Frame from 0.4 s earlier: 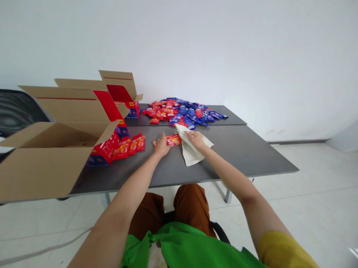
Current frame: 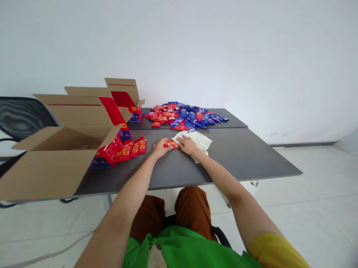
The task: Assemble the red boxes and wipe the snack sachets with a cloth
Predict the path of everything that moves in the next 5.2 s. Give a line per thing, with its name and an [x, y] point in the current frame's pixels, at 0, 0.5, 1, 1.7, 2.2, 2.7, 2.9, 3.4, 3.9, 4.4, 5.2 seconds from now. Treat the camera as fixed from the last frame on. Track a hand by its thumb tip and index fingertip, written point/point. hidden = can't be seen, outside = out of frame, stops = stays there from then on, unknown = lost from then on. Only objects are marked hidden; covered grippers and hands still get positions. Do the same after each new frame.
red snack sachet: [171, 144] [136, 138] [121, 145] [138, 139] [147, 137] [142, 137] [148, 135] hidden hidden hidden hidden
red snack sachet: [156, 124] [156, 124] [156, 124] [156, 124] [156, 124] [156, 124] [156, 124] [156, 124] [156, 124] [156, 124] [169, 138]
left hand: [172, 147]/[168, 139] [133, 142]/[128, 137] [124, 149]/[113, 145] unknown
right hand: [178, 145]/[176, 140] [184, 143]/[182, 140] [184, 144]/[182, 140] [184, 145]/[182, 140] [184, 145]/[182, 140] [184, 146]/[182, 141] [185, 146]/[182, 141] [185, 146]/[181, 141] [185, 146]/[181, 141] [185, 146]/[181, 141] [188, 142]/[180, 141]

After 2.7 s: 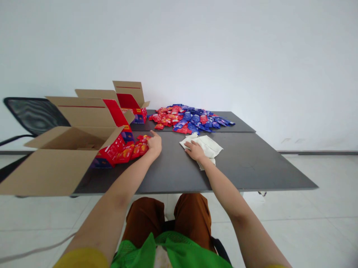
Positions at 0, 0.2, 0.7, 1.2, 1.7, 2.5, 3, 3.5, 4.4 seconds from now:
white cloth: [204, 147] [205, 148] [204, 147] [203, 147] [203, 146] [201, 144] [199, 153] [200, 147] [193, 143]
red snack sachet: [159, 127] [159, 127] [159, 127] [159, 127] [159, 127] [171, 141] [179, 151] [177, 154] [176, 154]
left hand: [159, 141]/[154, 133] [156, 140]/[156, 139] [142, 154]/[145, 147] [137, 159]/[140, 154] [155, 128]/[156, 128] [165, 125]/[162, 124] [177, 150]/[180, 149] [172, 148]/[178, 148] [170, 142]/[179, 148]
right hand: [186, 150]/[184, 144] [186, 150]/[184, 144] [186, 150]/[183, 144] [186, 150]/[183, 145] [186, 150]/[183, 144] [189, 146]/[181, 145] [190, 138]/[187, 140] [181, 145]/[177, 146] [179, 146]/[172, 148]

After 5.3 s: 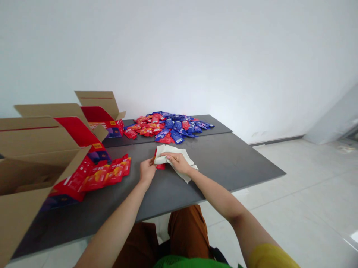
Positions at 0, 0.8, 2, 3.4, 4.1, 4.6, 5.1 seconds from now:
white cloth: [176, 158] [184, 153] [177, 155] [180, 156] [186, 155] [192, 152] [192, 152]
red snack sachet: [159, 163] [165, 164] hidden [162, 153] [165, 153] [153, 153] hidden
left hand: [159, 162]/[160, 157] [173, 170]/[170, 168] [168, 175]/[169, 169] [162, 171]/[161, 161] [164, 164]/[161, 163] [149, 160]/[147, 158] unknown
right hand: [167, 156]/[161, 155] [169, 158]/[166, 153] [167, 163]/[160, 163] [173, 158]/[169, 163] [174, 160]/[176, 151] [181, 153]/[184, 146] [181, 152]/[184, 146]

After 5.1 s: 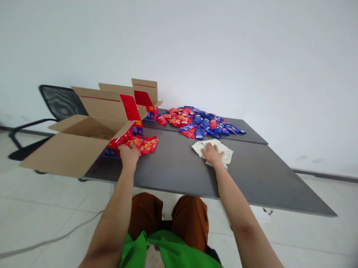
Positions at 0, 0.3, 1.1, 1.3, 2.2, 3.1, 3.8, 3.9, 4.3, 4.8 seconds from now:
white cloth: [214, 151] [212, 152] [206, 155] [205, 155] [220, 149] [205, 148] [205, 146] [203, 147] stops
blue snack sachet: hidden hidden hidden hidden [202, 138] [189, 152] stops

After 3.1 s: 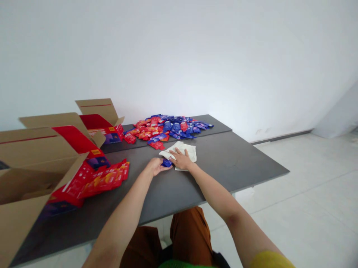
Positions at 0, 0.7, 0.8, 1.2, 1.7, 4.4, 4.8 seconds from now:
left hand: [165, 161]/[168, 156] [161, 161]/[166, 156] [161, 161]/[165, 156] [161, 163]/[166, 159] [160, 163]/[166, 158] [168, 165]/[164, 157] [164, 171]/[155, 153]
right hand: [169, 159]/[167, 152] [168, 159]/[166, 151] [167, 161]/[164, 154] [169, 157]/[168, 151] [168, 159]/[167, 152] [178, 145]/[176, 146] [165, 162]/[167, 155]

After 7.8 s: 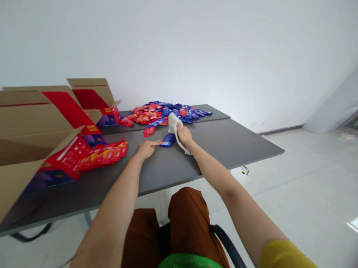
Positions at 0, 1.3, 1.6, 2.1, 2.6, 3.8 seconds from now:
white cloth: [177, 130] hidden [186, 130] [183, 132] [181, 134] [215, 125]
blue snack sachet: [168, 140] [166, 141] [167, 135] [163, 145] [162, 146] hidden
left hand: [156, 147]/[162, 144] [168, 144]/[161, 135] [166, 141]/[160, 141] [152, 138]/[149, 141] [158, 146]/[160, 142] [215, 144]/[201, 137]

